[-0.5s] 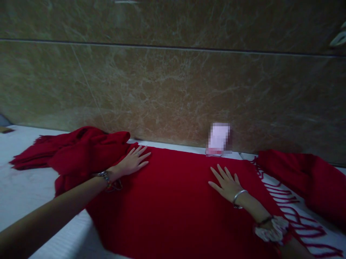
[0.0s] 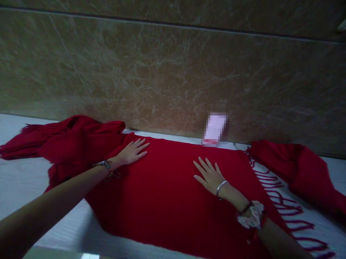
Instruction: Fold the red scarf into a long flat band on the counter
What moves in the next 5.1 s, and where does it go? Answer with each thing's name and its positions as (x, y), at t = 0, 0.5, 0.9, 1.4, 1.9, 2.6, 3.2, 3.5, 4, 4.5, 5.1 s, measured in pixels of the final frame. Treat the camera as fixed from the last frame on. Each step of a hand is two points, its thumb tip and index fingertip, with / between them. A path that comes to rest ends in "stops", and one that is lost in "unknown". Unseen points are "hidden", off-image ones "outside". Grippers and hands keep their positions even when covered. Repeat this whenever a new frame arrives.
red fringed scarf: (169, 189) (169, 189) (169, 189) (169, 189) (169, 189) (169, 189) (169, 189) (169, 189) (166, 191) (170, 182) (175, 176)
knotted red scarf: (305, 173) (305, 173) (305, 173) (323, 171) (340, 170) (252, 150) stops
left hand: (146, 152)/(148, 144) (151, 151)/(154, 142) (160, 153)/(162, 144) (160, 151)/(163, 143) (169, 151)/(172, 144) (176, 153)/(179, 145) (161, 150)/(163, 143) (140, 143)/(143, 135) (96, 176)/(108, 167) (106, 170)/(117, 166) (115, 180)/(118, 176)
right hand: (194, 176)/(193, 163) (221, 163)/(224, 154) (225, 159)/(230, 152) (255, 152)/(257, 143) (271, 161)/(275, 152) (244, 159)/(240, 154) (212, 166)/(210, 155) (192, 168)/(190, 152) (169, 183)/(163, 167) (131, 236)/(127, 195) (149, 190)/(139, 180)

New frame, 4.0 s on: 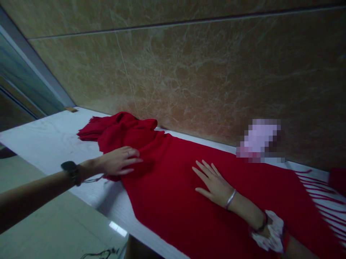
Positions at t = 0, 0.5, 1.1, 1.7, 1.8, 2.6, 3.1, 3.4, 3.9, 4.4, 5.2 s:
red fringed scarf: (187, 193) (192, 184) (197, 180) (198, 179) (198, 180) (191, 190) (189, 189) (188, 187) (192, 191) (197, 193) (193, 194)
left hand: (133, 165)/(142, 159) (141, 161)/(148, 160) (147, 172)/(149, 169) (144, 170)/(148, 169) (136, 167)/(142, 168) (153, 166)/(160, 154) (158, 151)/(159, 142) (169, 147)/(170, 137) (164, 139)/(164, 134) (185, 144)/(188, 139) (169, 135)/(169, 139)
right hand: (195, 188)/(190, 170) (158, 230)/(156, 190) (175, 190)/(167, 177) (172, 196)/(163, 194) (172, 198)/(162, 196) (168, 219)/(162, 189) (194, 177)/(195, 162) (201, 167)/(203, 153) (216, 167)/(218, 156) (279, 167)/(274, 168) (303, 180)/(294, 180)

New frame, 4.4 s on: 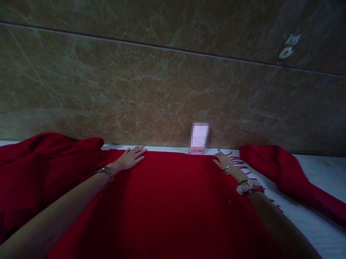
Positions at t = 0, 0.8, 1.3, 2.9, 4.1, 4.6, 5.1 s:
red fringed scarf: (168, 203) (166, 206) (161, 219) (163, 191) (161, 198) (160, 197) (162, 201)
left hand: (143, 157)/(146, 150) (122, 152)/(124, 156) (93, 186)/(98, 186) (121, 168)/(141, 169) (98, 204)/(110, 210) unknown
right hand: (215, 156)/(212, 158) (228, 161)/(224, 163) (253, 196)/(255, 200) (216, 175)/(203, 171) (249, 204)/(232, 198) (257, 199)/(249, 201) (260, 203)/(255, 206)

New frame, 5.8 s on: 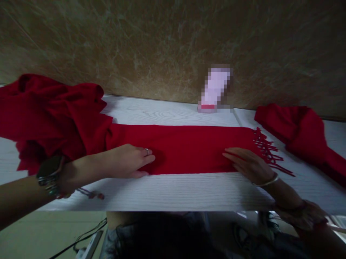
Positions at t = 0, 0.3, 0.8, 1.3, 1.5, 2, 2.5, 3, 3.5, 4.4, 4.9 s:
red fringed scarf: (169, 150) (170, 149) (169, 150) (168, 151) (171, 151) (171, 151) (171, 151) (172, 146) (176, 148) stops
left hand: (144, 171)/(151, 162) (143, 167)/(157, 163) (139, 166)/(149, 170) (168, 165)/(173, 154) (169, 165)/(180, 152) (186, 156)/(193, 143) (189, 152)/(195, 140) (171, 142)/(177, 134) (207, 139)/(211, 131) (203, 137)/(207, 130) (203, 137)/(207, 130)
right hand: (233, 160)/(221, 157) (230, 161)/(217, 159) (230, 168)/(217, 166) (228, 170)/(217, 170) (228, 171)/(219, 173) (226, 158)/(219, 155) (227, 148)/(226, 137) (242, 132)/(238, 125) (242, 129)/(237, 130) (233, 126)/(228, 128) (234, 126)/(229, 128)

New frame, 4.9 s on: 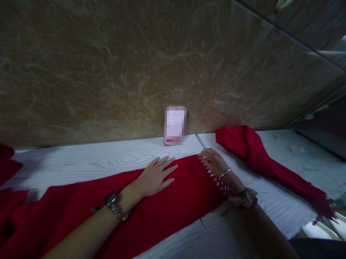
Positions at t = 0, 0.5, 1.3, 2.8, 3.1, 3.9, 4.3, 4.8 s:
right hand: (202, 157)/(198, 159) (205, 159)/(200, 160) (208, 159)/(204, 160) (212, 157)/(208, 159) (212, 157)/(210, 160) (215, 155)/(212, 155) (206, 163)/(204, 163) (208, 161)/(206, 163)

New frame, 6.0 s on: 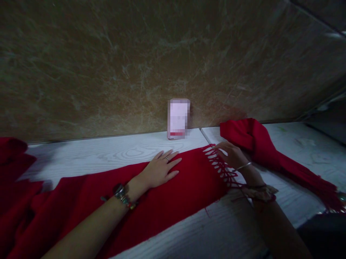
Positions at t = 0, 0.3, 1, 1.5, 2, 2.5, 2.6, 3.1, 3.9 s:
right hand: (218, 150)/(212, 151) (214, 153)/(212, 157) (218, 154)/(215, 157) (222, 150)/(216, 153) (213, 158)/(210, 160) (211, 158)/(209, 158) (210, 158)/(209, 160) (213, 159)/(209, 160) (221, 156)/(218, 157)

